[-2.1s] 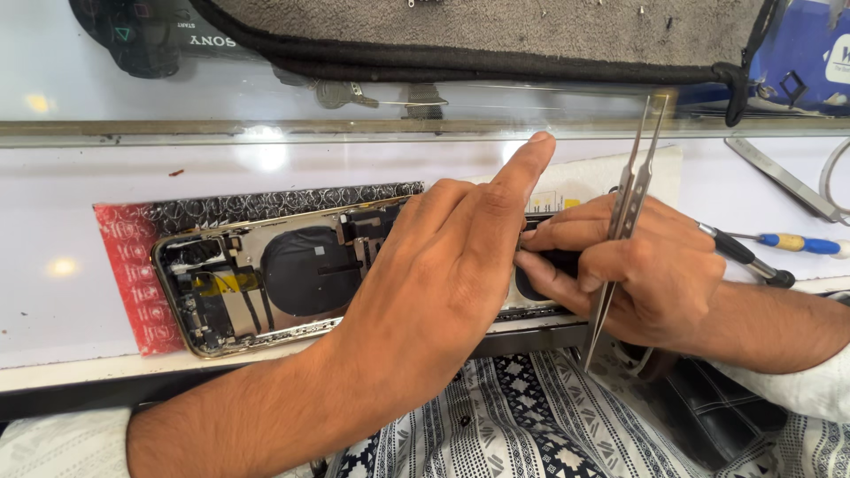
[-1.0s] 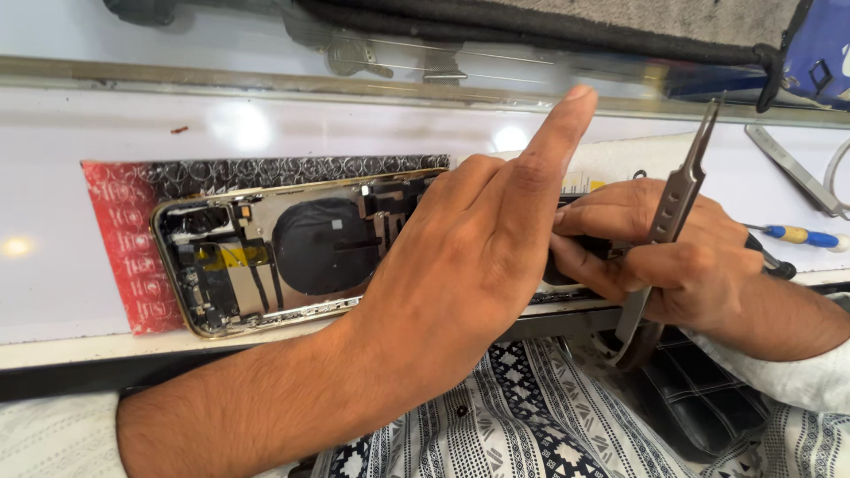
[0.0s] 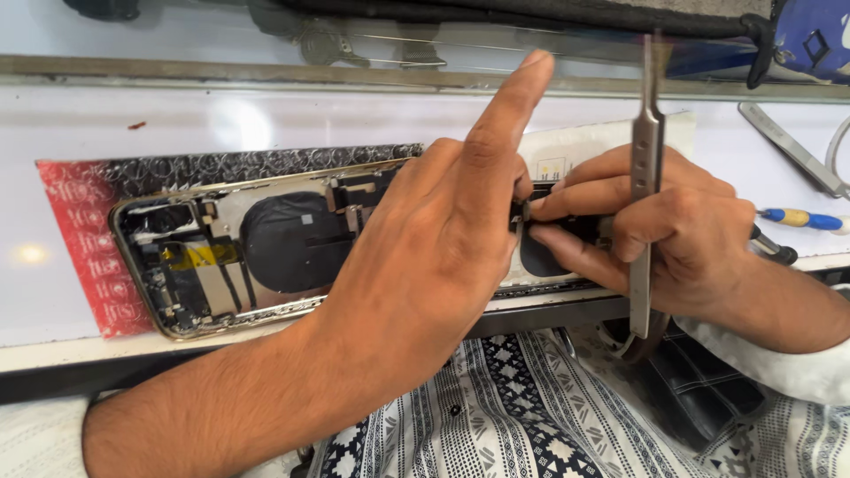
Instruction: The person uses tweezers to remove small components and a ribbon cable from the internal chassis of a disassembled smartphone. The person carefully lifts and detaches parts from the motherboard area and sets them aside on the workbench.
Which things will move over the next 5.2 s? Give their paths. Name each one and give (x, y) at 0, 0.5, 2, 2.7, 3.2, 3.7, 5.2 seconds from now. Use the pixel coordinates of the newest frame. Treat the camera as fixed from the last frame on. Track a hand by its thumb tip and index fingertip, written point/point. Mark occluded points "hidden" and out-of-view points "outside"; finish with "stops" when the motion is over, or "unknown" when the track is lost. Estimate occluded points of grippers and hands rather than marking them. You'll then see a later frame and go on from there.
perforated steel tweezers: (645, 186) (665, 191) (675, 188) (692, 186) (789, 246) (810, 312) (593, 189)
black phone chassis with logic board: (538, 246) (550, 242) (552, 237) (550, 239) (555, 239) (546, 241) (531, 235)
left hand: (513, 221)/(520, 71) (530, 233)/(541, 58) (546, 220)/(569, 97) (537, 239)/(566, 77) (512, 316)/(536, 219) (524, 326)/(505, 306) (535, 329)/(511, 304)
right hand: (542, 234)/(620, 226) (562, 247)/(633, 230) (573, 240)/(664, 252) (583, 247)/(684, 263) (689, 286)/(725, 280) outside/(739, 281) (552, 227)/(579, 206)

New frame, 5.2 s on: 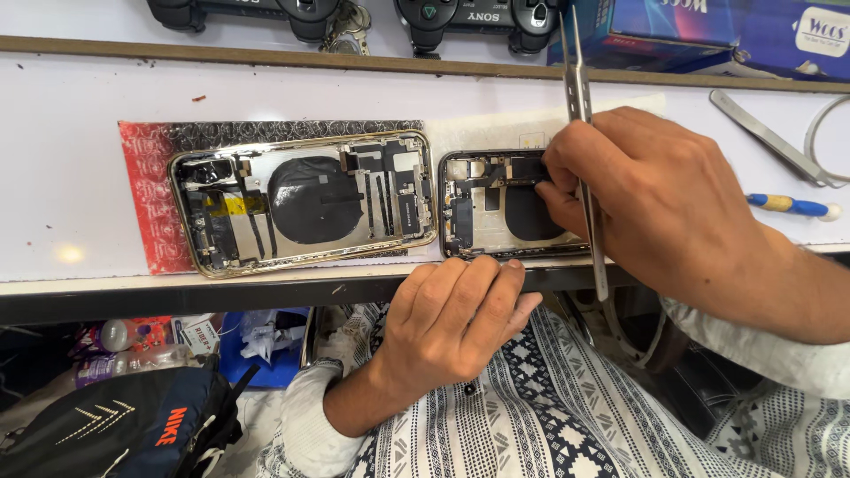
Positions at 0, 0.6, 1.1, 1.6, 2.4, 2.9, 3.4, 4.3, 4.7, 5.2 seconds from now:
perforated steel tweezers: (584, 153) (585, 152) (585, 146) (595, 150) (594, 160) (589, 155) (606, 166) (655, 184) (658, 225) (630, 247)
black phone chassis with logic board: (531, 203) (530, 204) (532, 204) (531, 208) (532, 206) (530, 208) (526, 208) (537, 183) (535, 187) (544, 174)
left hand: (535, 292)/(512, 266) (532, 292)/(511, 266) (532, 295)/(513, 268) (535, 299)/(514, 271) (533, 289)/(513, 265) (530, 295)/(512, 272) (550, 294)/(507, 258) (504, 179)/(508, 145) (501, 177)/(503, 153) (516, 165)/(502, 138)
right hand: (549, 191)/(572, 167) (551, 191)/(575, 171) (549, 203)/(571, 180) (547, 201)/(583, 183) (550, 192)/(584, 180) (542, 199)/(573, 177) (531, 201)/(573, 181) (593, 262)/(588, 191) (622, 254)/(593, 168) (601, 274)/(584, 213)

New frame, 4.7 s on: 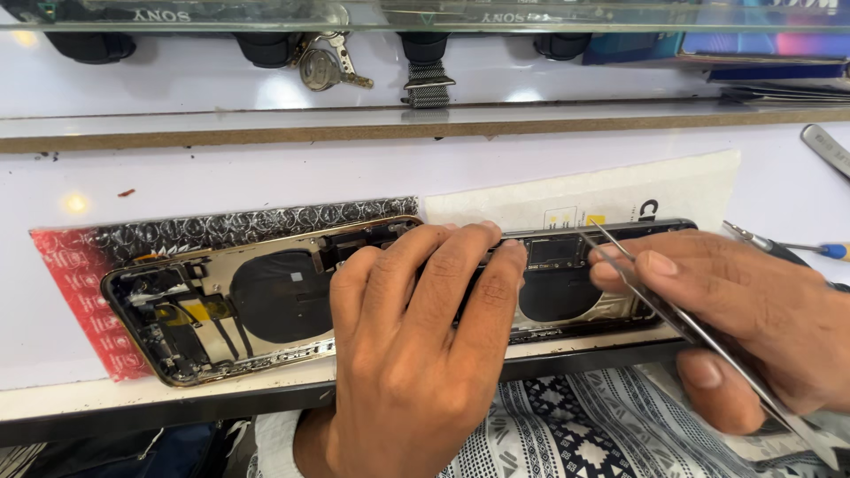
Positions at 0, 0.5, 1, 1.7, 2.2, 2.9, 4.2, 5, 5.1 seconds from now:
perforated steel tweezers: (711, 343) (671, 356) (678, 374) (689, 354) (637, 404) (644, 419) (595, 393) (591, 404) (593, 406)
black phone chassis with logic board: (551, 283) (560, 276) (567, 276) (558, 285) (563, 288) (554, 286) stops
left hand: (508, 272)/(510, 245) (526, 265)/(509, 235) (525, 261)/(515, 235) (533, 259)/(517, 238) (534, 264)/(518, 248) (531, 261)/(511, 245) (523, 253)/(509, 236) stops
right hand: (658, 356)/(629, 260) (630, 373)/(613, 311) (604, 349)/(599, 308) (620, 343)/(601, 279) (582, 361)/(589, 331) (571, 352)/(580, 316) (548, 312)/(554, 312) (550, 325)/(548, 317) (557, 344)/(556, 331)

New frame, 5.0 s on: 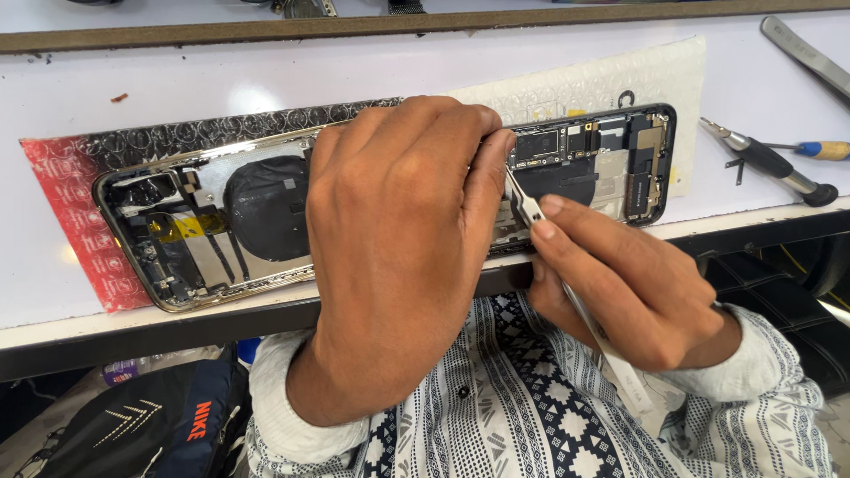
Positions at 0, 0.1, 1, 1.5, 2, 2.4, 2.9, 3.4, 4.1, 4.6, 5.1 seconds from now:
perforated steel tweezers: (579, 299) (582, 306) (575, 308) (576, 322) (572, 328) (567, 328) (570, 326) (574, 353) (552, 311) (538, 283) (803, 189)
black phone chassis with logic board: (538, 183) (539, 182) (624, 202) stops
left hand: (507, 138)/(488, 126) (505, 138)/(486, 126) (470, 177)/(482, 143) (468, 198)/(480, 173) (481, 168)/(492, 144) (485, 143)/(502, 123) (495, 131)/(512, 114) (511, 121)/(531, 102) (519, 109)/(539, 92) (520, 96)/(538, 84) (605, 169)/(741, 69)
right hand: (536, 234)/(532, 214) (544, 256)/(541, 233) (542, 246)/(541, 228) (539, 243)/(541, 236) (534, 246)/(535, 242) (531, 259)/(534, 247) (543, 255)/(541, 235) (535, 256)/(532, 237) (529, 262)/(530, 247) (540, 269)/(536, 250) (646, 256)/(725, 259)

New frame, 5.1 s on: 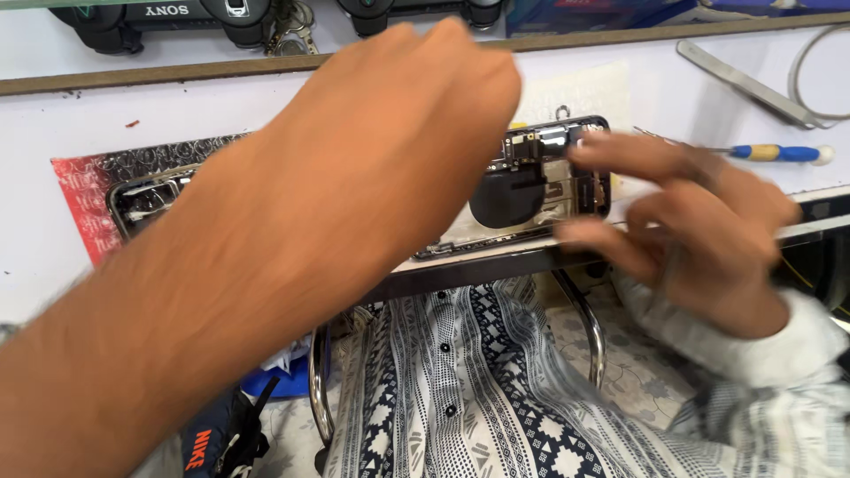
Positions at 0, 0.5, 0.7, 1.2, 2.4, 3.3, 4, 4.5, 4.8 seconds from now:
perforated steel tweezers: (697, 166) (553, 123) (543, 124) (632, 128) (717, 139) (620, 159) (526, 142) (514, 134) (511, 126)
black phone chassis with logic board: (507, 190) (487, 199) (484, 198) (489, 192) (510, 187) (511, 178) (472, 181) (471, 175) (467, 176)
left hand: (489, 135)/(554, 55) (379, 189)/(419, 129) (380, 186)/(418, 125) (380, 193)/(417, 131) (481, 255)/(443, 129) (493, 262)/(423, 110) (482, 259)/(411, 109) (482, 259)/(412, 112) (477, 253)/(416, 116)
right hand: (581, 233)/(651, 233) (505, 178)/(529, 158) (506, 175)/(531, 154) (546, 157)/(591, 157) (634, 219)/(648, 177) (551, 207)/(608, 174) (494, 173)/(514, 152) (501, 167)/(506, 142) (501, 169)/(506, 145)

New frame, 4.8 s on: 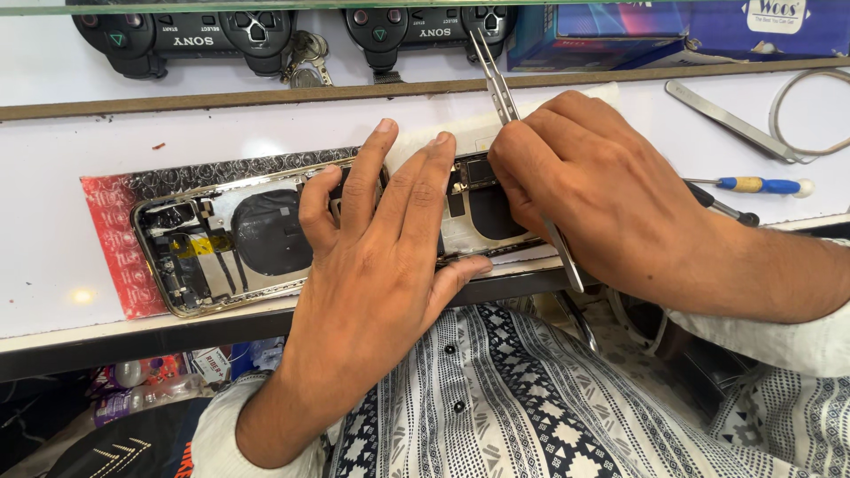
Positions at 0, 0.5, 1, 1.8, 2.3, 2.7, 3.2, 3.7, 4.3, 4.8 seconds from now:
perforated steel tweezers: (525, 157) (527, 166) (533, 170) (547, 167) (551, 167) (553, 169) (561, 168) (561, 168) (731, 178) (689, 185)
black phone chassis with logic board: (486, 203) (490, 210) (490, 217) (505, 216) (505, 215) (510, 214) (516, 216) (523, 213) (531, 203) (525, 196)
left hand: (490, 272)/(438, 146) (490, 273)/(440, 151) (487, 270)/(445, 156) (485, 275)/(435, 160) (507, 250)/(474, 164) (514, 258)/(471, 166) (464, 200)/(478, 155) (467, 201)/(475, 158) (462, 198)/(471, 153) (465, 191)/(467, 143)
right hand: (513, 195)/(520, 174) (523, 205)/(525, 178) (526, 209)/(527, 184) (535, 207)/(537, 183) (531, 207)/(543, 183) (550, 212)/(551, 187) (536, 211)/(554, 188) (543, 213)/(563, 192) (678, 194)/(684, 164) (665, 181)/(632, 170)

